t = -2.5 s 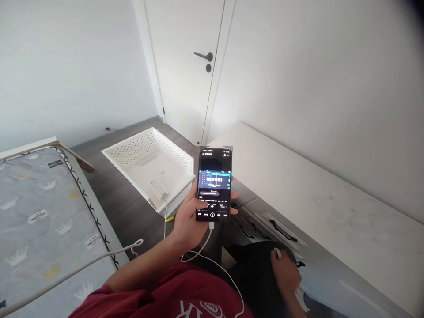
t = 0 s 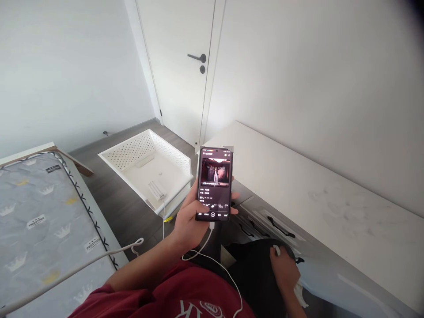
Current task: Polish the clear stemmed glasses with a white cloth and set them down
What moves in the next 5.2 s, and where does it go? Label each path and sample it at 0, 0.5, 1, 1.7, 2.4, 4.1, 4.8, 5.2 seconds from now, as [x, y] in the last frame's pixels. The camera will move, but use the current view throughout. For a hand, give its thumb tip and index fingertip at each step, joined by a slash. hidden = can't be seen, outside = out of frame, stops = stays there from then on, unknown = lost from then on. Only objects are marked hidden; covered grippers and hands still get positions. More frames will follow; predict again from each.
black smartphone: [215, 184] [214, 184] [214, 184] [214, 184] [203, 181] hidden [175, 175] [175, 175]
white cloth: [277, 251] [277, 251] [277, 251] [277, 251] [277, 252] [291, 238] [295, 267] [303, 279]
left hand: [211, 203]/[214, 166] [197, 180]/[220, 171] [202, 189]/[214, 167] [201, 182]/[218, 168] [187, 174]/[206, 165] unknown
right hand: [275, 247]/[276, 253] [275, 247]/[276, 253] [275, 248]/[276, 255] [275, 248]/[276, 255] [275, 249]/[276, 256] [293, 235]/[279, 228] [326, 262]/[320, 251] [313, 293]/[311, 279]

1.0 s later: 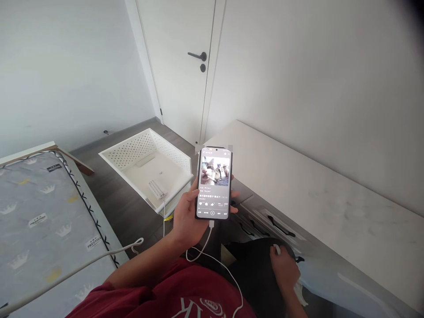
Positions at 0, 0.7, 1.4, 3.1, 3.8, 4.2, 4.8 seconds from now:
black smartphone: [214, 183] [214, 183] [203, 180] hidden [175, 174] stops
white cloth: [277, 250] [277, 250] [277, 250] [291, 237] [295, 266] [302, 277] [359, 259]
left hand: [202, 188]/[214, 166] [201, 181]/[218, 167] [187, 172]/[206, 164] unknown
right hand: [275, 246]/[276, 253] [275, 247]/[276, 253] [275, 247]/[276, 254] [293, 234]/[279, 227] [326, 260]/[320, 249] [313, 291]/[311, 277] [381, 239]/[374, 235]

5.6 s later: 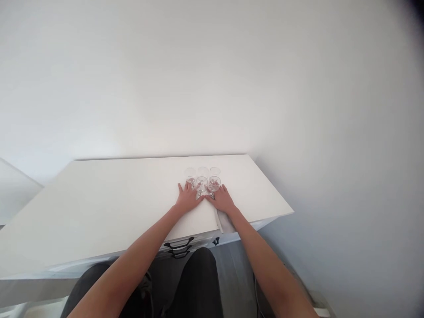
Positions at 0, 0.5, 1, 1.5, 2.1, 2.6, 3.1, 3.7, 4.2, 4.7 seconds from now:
white cloth: [225, 221] [192, 228] [130, 240] [113, 236] [117, 237] [155, 238] [193, 234] [174, 291] [175, 267] outside
cluster of clear stemmed glasses: [203, 181] [169, 188] [96, 201] [75, 201] [67, 204] [62, 208] stops
clear stemmed glass: hidden hidden hidden hidden hidden [91, 201] [91, 201] [93, 200] [129, 261] outside
left hand: [204, 196]/[200, 184] [165, 203]/[165, 198] [99, 218]/[97, 212] [81, 219]/[75, 212] [76, 218]/[66, 211] [41, 241]/[36, 235] [93, 216]/[78, 214] [96, 203]/[89, 199] [112, 281]/[108, 288] outside
right hand: [206, 196]/[207, 187] [169, 206]/[171, 194] [94, 220]/[105, 204] [78, 219]/[88, 204] [81, 219]/[93, 200] [146, 205]/[151, 202] [198, 218]/[202, 218] [187, 277]/[185, 272] [182, 263]/[187, 252] outside

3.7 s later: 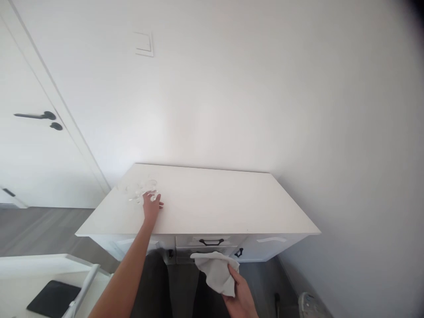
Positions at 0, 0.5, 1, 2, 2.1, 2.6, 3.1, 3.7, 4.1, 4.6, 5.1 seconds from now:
white cloth: [216, 270] [220, 248] [136, 285] [155, 317] [157, 316] [169, 303] outside [169, 315] [170, 314] [174, 313] outside
clear stemmed glass: [152, 192] [182, 239] [147, 273] [144, 309] [145, 309] [161, 283] [155, 291] [159, 300] stops
left hand: [159, 193]/[153, 189] [178, 247]/[174, 252] [139, 283]/[141, 285] outside outside [147, 263]/[150, 259] [140, 266]/[142, 264] [141, 273]/[139, 291] [137, 304]/[133, 312] [138, 296]/[135, 309] [141, 288]/[134, 304]
right hand: [228, 260]/[222, 259] [228, 244]/[227, 240] [146, 301]/[147, 297] outside/[149, 303] outside/[147, 308] outside/[170, 277] outside/[173, 276] outside/[170, 280] [178, 310]/[177, 278] [181, 311]/[183, 277] [176, 317]/[181, 279]

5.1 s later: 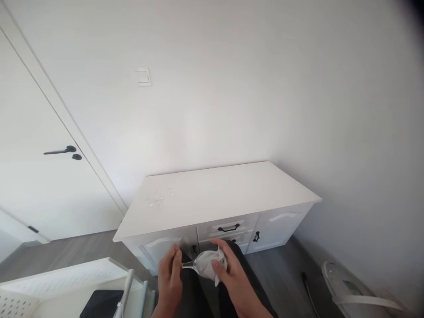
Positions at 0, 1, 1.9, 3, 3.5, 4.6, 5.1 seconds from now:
white cloth: [212, 264] [226, 258] [211, 266] [255, 226] [220, 236] [222, 249] [223, 257]
clear stemmed glass: [198, 264] [199, 263] [199, 260] [200, 248] [204, 245] [210, 251] [211, 265]
left hand: [184, 249]/[181, 263] [180, 251]/[178, 265] [184, 245]/[182, 259] [196, 258]/[198, 277] [201, 256]/[203, 268] [206, 261]/[209, 279] [214, 267]/[212, 273]
right hand: [215, 259]/[212, 240] [229, 257]/[234, 241] [212, 269]/[210, 245] [255, 229]/[262, 219] [231, 240]/[233, 220] [234, 237]/[225, 238] [247, 236]/[222, 229]

